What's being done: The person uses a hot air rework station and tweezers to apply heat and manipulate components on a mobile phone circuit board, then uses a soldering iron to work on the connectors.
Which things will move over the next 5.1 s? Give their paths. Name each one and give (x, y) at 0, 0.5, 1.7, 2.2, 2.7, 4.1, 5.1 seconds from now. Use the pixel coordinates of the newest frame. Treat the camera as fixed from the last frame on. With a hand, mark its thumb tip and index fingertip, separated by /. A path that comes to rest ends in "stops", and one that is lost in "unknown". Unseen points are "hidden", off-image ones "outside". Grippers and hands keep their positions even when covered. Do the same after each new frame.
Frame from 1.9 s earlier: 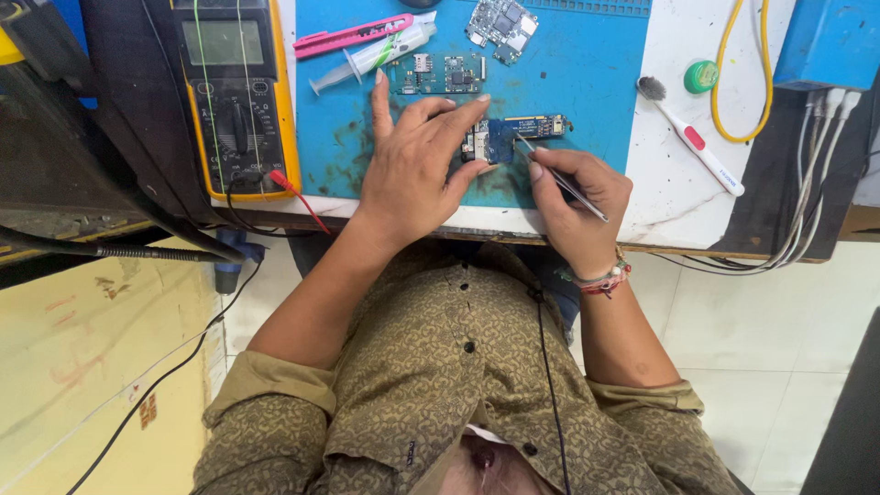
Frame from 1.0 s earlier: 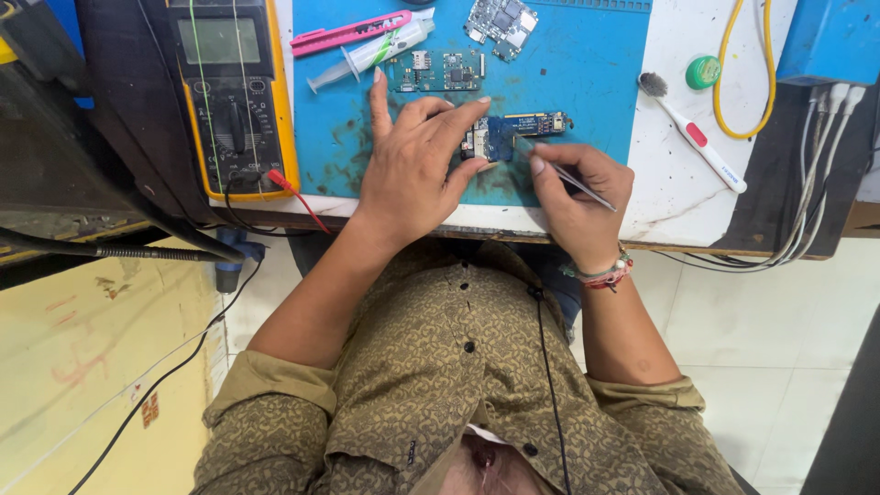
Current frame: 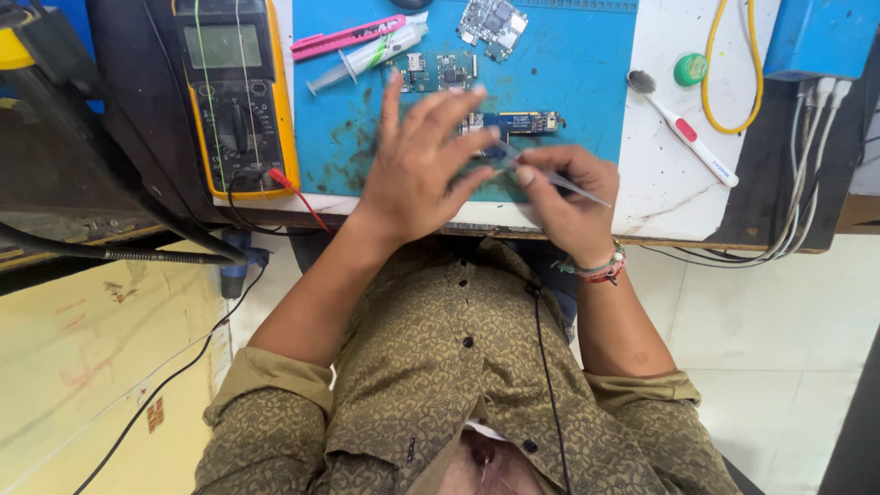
metal tweezers: (553, 176) (562, 173) (559, 163) (567, 157) hidden (567, 156) (546, 174)
black and yellow hot air gun: (52, 99) (52, 99) (52, 99) (0, 105) (478, 182) (426, 55) (387, 43)
left hand: (491, 171)/(492, 132) (473, 166)/(448, 155) (303, 187)/(273, 169) (76, 169)/(53, 153) (411, 254)/(382, 212) (495, 14)/(469, 45) outside/(414, 18)
right hand: (526, 171)/(529, 158) (543, 166)/(548, 148) (542, 150)/(537, 131) (559, 153)/(551, 124) (462, 221)/(463, 218) (533, 153)/(553, 130) (519, 163)/(529, 136)

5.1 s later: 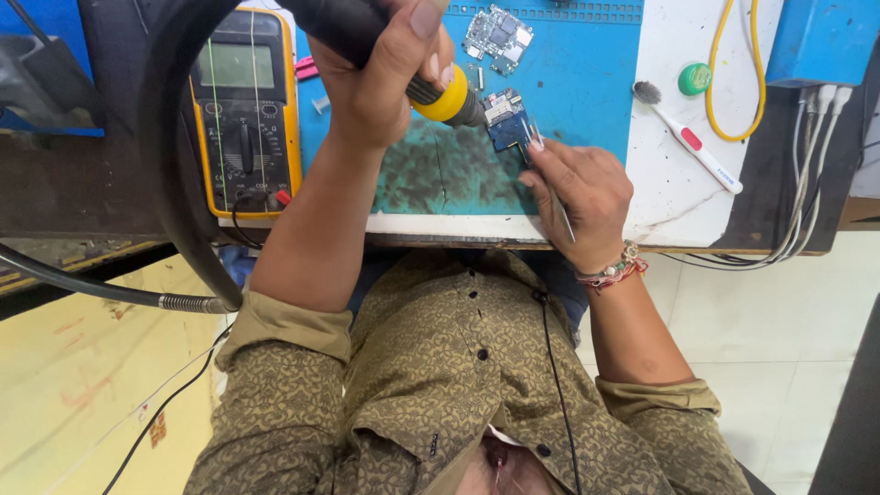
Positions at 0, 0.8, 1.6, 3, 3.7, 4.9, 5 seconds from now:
metal tweezers: (550, 183) (529, 179) (522, 175) stops
right hand: (523, 172)/(534, 146) (515, 168)/(516, 153) (510, 170)/(509, 152) stops

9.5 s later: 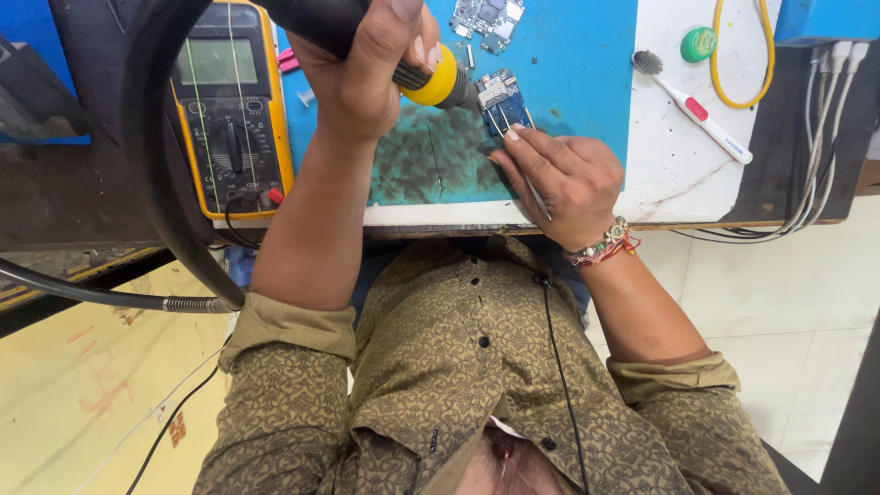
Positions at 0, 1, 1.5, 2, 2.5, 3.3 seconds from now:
black and yellow hot air gun: (375, 41) (375, 42) (376, 44) (374, 38) (374, 38) (472, 20)
left hand: (400, 2)/(409, 18) (401, 3)/(410, 24) (404, 4)/(410, 25) (397, 5)/(406, 26) (395, 4)/(409, 33) outside/(504, 5)

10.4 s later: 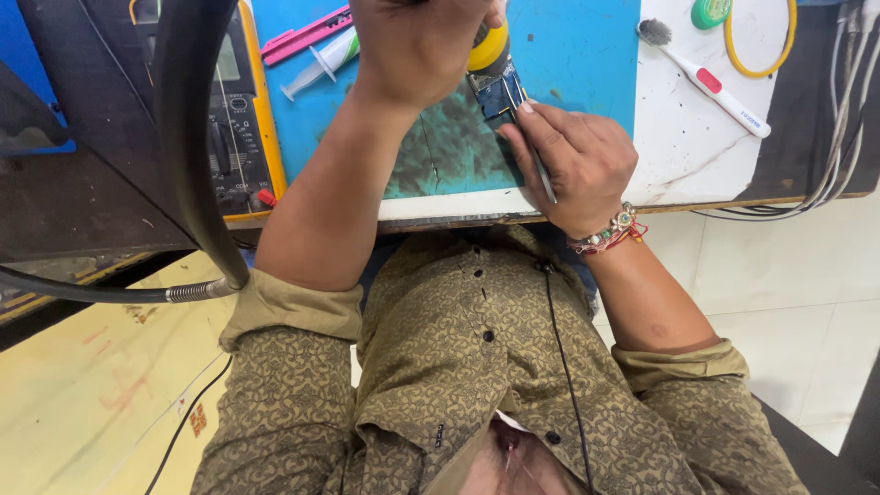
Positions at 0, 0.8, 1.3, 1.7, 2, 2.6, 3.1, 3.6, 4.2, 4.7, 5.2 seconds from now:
metal tweezers: (531, 142) (564, 119) (581, 104) (581, 144) (577, 144) (572, 133) (568, 134) stops
black and yellow hot air gun: hidden outside outside outside outside outside outside outside (431, 7) (413, 0) (420, 1)
blue phone circuit board: (500, 96) (519, 100) (514, 111) (511, 119) stops
right hand: (507, 127)/(522, 109) (506, 131)/(551, 85) (545, 126)/(570, 84) (562, 146)/(564, 120) (559, 141)/(556, 122) (547, 130)/(547, 111) (541, 133)/(544, 111) (538, 136)/(542, 114) stops

